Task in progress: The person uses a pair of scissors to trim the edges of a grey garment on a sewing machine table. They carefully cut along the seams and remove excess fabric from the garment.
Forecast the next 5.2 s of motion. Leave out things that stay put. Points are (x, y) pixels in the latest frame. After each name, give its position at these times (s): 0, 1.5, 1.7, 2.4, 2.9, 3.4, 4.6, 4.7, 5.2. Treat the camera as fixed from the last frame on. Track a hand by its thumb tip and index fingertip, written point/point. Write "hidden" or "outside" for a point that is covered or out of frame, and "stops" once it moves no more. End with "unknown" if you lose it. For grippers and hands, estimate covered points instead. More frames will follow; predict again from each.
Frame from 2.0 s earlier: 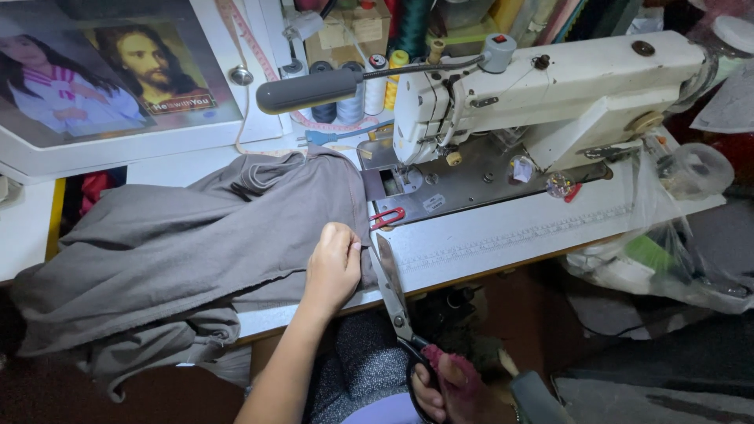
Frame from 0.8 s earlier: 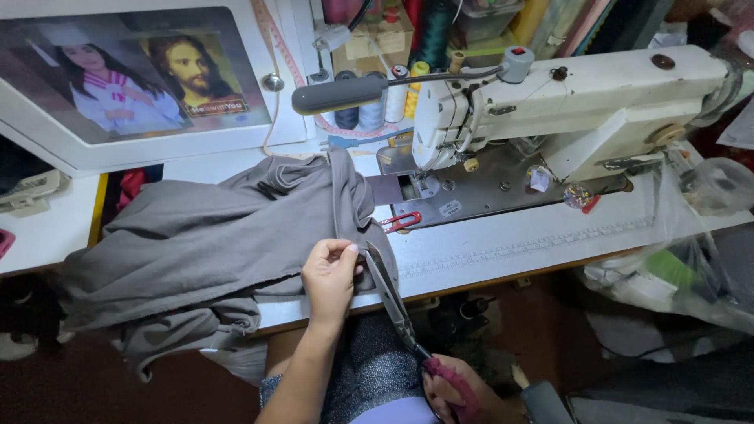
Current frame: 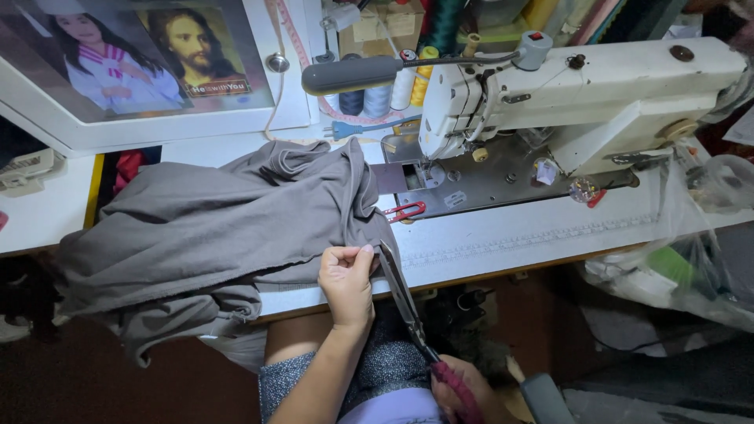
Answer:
large scissors with pink-wrapped handle: (415, 330) (418, 330) (422, 330) (420, 313) (431, 341) (424, 340) (429, 344) stops
left hand: (367, 247)/(358, 254) (366, 253)/(367, 251) (366, 246)/(366, 232) (372, 244)/(374, 243) (376, 266)/(374, 265) (374, 266)/(375, 268) (386, 272)/(388, 273) (388, 272)/(389, 275) (390, 271)/(396, 280)
right hand: (432, 371)/(439, 388) (439, 381)/(444, 390) (446, 377)/(450, 384) (461, 342)/(455, 368) (461, 384)/(465, 403) (460, 383)/(455, 395) (463, 384)/(458, 400) (463, 382)/(459, 401) (456, 390)/(459, 399)

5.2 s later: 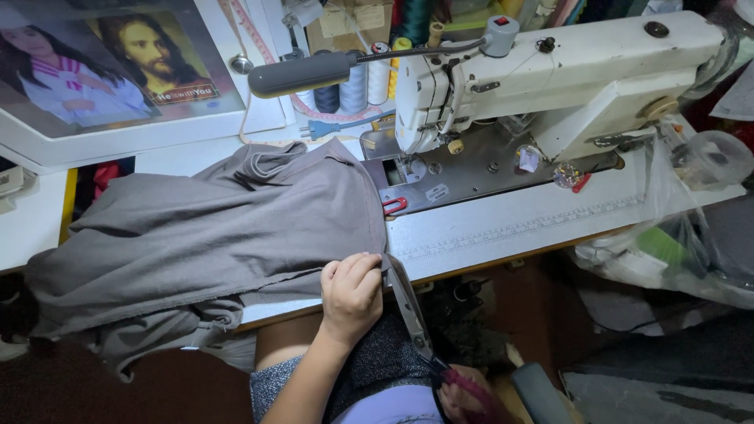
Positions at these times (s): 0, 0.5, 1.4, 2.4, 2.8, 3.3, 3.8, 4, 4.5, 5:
large scissors with pink-wrapped handle: (421, 343) (423, 342) (419, 344) (418, 332) (391, 299) (382, 293) (381, 291) (379, 289) (373, 287) (372, 284)
grey garment: (212, 244) (215, 242) (217, 245) (218, 246) (201, 246) (197, 243) stops
left hand: (371, 270)/(377, 279) (380, 271)/(383, 274) (384, 275)/(389, 277) (363, 205)/(366, 202) (323, 192)/(301, 158) (350, 240)/(346, 230) (338, 240)/(339, 238) (340, 240)/(340, 240) (337, 244)/(340, 248) (341, 249)/(338, 257)
right hand: (447, 384)/(452, 393) (483, 375)/(453, 402) (459, 381)/(440, 403) (458, 364)/(444, 389) (419, 332)/(412, 353) (406, 329)/(402, 348) (408, 330)/(402, 347) (406, 327)/(400, 343) (405, 317)/(400, 342) (392, 320)/(408, 342)

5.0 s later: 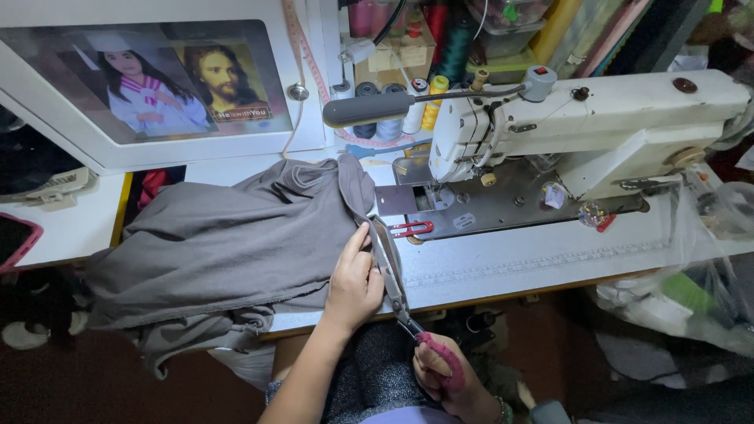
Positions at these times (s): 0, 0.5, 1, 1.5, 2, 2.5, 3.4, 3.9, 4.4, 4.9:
large scissors with pink-wrapped handle: (399, 305) (397, 291) (395, 288) (399, 272) (400, 275) (406, 264) (410, 253) stops
grey garment: (240, 249) (244, 247) (245, 249) (247, 249) (250, 250) (249, 251) (251, 251) stops
left hand: (372, 268)/(369, 276) (377, 274)/(372, 282) (376, 280)/(371, 290) (378, 291)/(371, 296) (385, 258)/(376, 265) (391, 251)/(386, 257) (395, 286)/(389, 283) (394, 310)/(387, 306) (393, 336)/(389, 333) (394, 358)/(383, 355)
right hand: (418, 342)/(431, 366) (436, 323)/(420, 352) (421, 320)/(416, 346) (433, 297)/(417, 328) (424, 306)/(422, 334) (425, 304)/(425, 327) (442, 276)/(427, 304) (436, 272)/(430, 301) (451, 269)/(433, 304) (446, 278)/(429, 306)

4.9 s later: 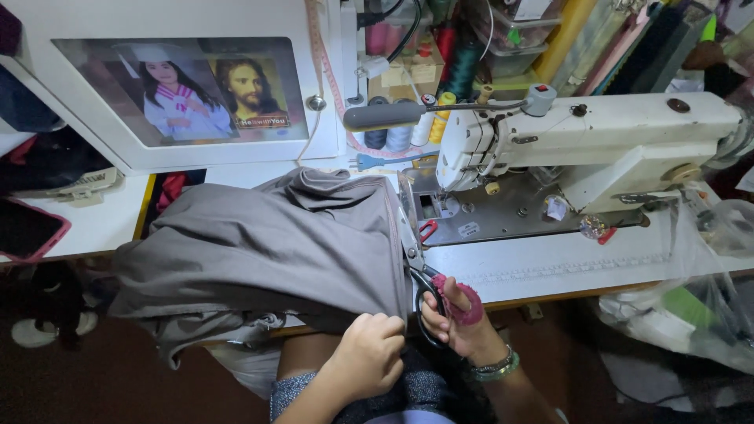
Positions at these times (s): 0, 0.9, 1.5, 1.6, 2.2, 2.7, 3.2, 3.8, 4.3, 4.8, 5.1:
large scissors with pink-wrapped handle: (413, 257) (417, 321) (419, 328) (443, 319) (407, 301) (407, 300) (410, 315) (416, 322) (407, 315) (392, 301) (380, 292)
grey garment: (271, 252) (286, 266) (300, 248) (321, 234) (293, 277) (285, 251) (295, 257) (291, 257) (268, 253) (266, 242) (262, 237)
left hand: (399, 358)/(390, 355) (292, 226)/(287, 234) (301, 104)/(298, 111) (291, 57)/(295, 58) (239, 265)/(200, 218) (219, 217)/(174, 173) (299, 180)/(308, 168) (265, 152)/(240, 126) (337, 252)/(334, 258) (339, 258)/(340, 270) (344, 264)/(342, 278)
right hand: (451, 281)/(434, 309) (444, 368)/(446, 367) (449, 383)/(446, 380) (450, 353)/(461, 355) (429, 346)/(437, 357) (428, 344)/(433, 355) (435, 367)/(438, 370) (437, 374)/(442, 376) (449, 343)/(442, 360) (430, 318)/(429, 346) (408, 315)/(410, 341)

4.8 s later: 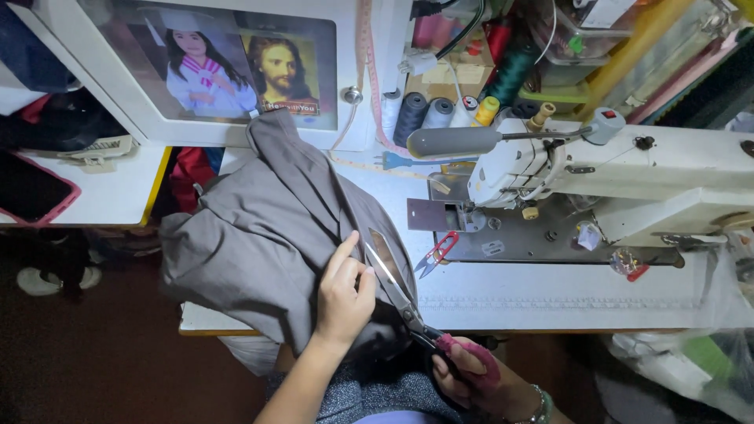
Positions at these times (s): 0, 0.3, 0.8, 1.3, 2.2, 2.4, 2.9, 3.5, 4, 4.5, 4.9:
large scissors with pink-wrapped handle: (411, 319) (399, 308) (389, 300) (381, 295) (373, 279) (368, 279) (368, 298) (366, 296) (359, 293) (354, 271) (349, 272)
grey garment: (286, 241) (283, 235) (279, 234) (278, 238) (277, 244) (277, 244) (276, 244) (273, 245) (270, 244) stops
left hand: (361, 268)/(361, 281) (365, 275)/(361, 289) (364, 278)/(357, 293) (361, 289)/(354, 305) (361, 324)/(360, 333) (357, 323)/(359, 328) (352, 282)/(339, 265) (336, 261)/(335, 269) (332, 263)/(329, 279) (326, 280)/(334, 280) (321, 286)/(327, 291)
right hand: (451, 345)/(444, 372) (427, 338)/(424, 363) (410, 342)/(415, 354) (401, 337)/(416, 357) (411, 299)/(394, 337) (409, 295)/(390, 335) (387, 321)/(390, 352) (394, 322)/(379, 353) (388, 315)/(375, 348) (395, 293)/(369, 329) (385, 290)/(368, 328)

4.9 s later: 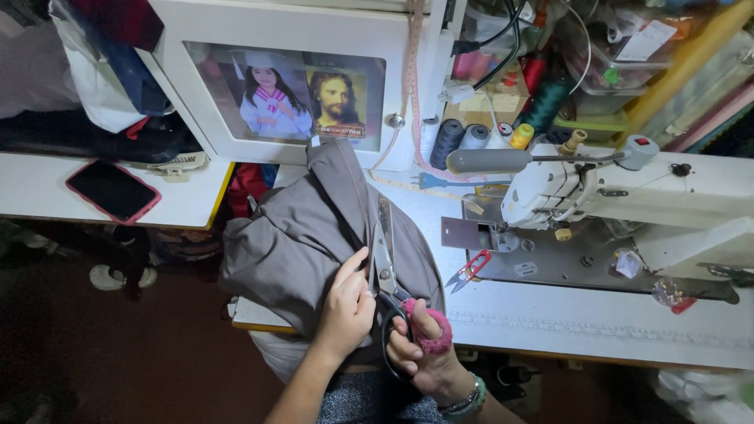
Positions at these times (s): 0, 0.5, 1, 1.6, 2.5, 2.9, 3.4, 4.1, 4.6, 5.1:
large scissors with pink-wrapped handle: (386, 278) (391, 272) (388, 269) (390, 261) (371, 338) (398, 337) (442, 327) (426, 329) (437, 330) (429, 324)
grey garment: (315, 250) (317, 250) (316, 254) (315, 256) (343, 270) (356, 263) (339, 206) (307, 246) stops
left hand: (361, 289)/(365, 294) (362, 309)/(368, 310) (366, 323)/(371, 324) (369, 341)/(369, 345) (380, 225)/(363, 207) (372, 138)/(373, 153) (314, 49)/(307, 13) (347, 207)/(348, 207) (398, 243)/(397, 195) (401, 253)/(403, 216)
right hand: (419, 298)/(402, 332) (428, 295)/(405, 328) (414, 292)/(401, 322) (433, 279)/(410, 315) (379, 389)/(405, 384) (401, 391)/(419, 387) (468, 385)/(467, 382) (429, 371)/(442, 376) (445, 370)/(459, 378) (451, 370)/(441, 382)

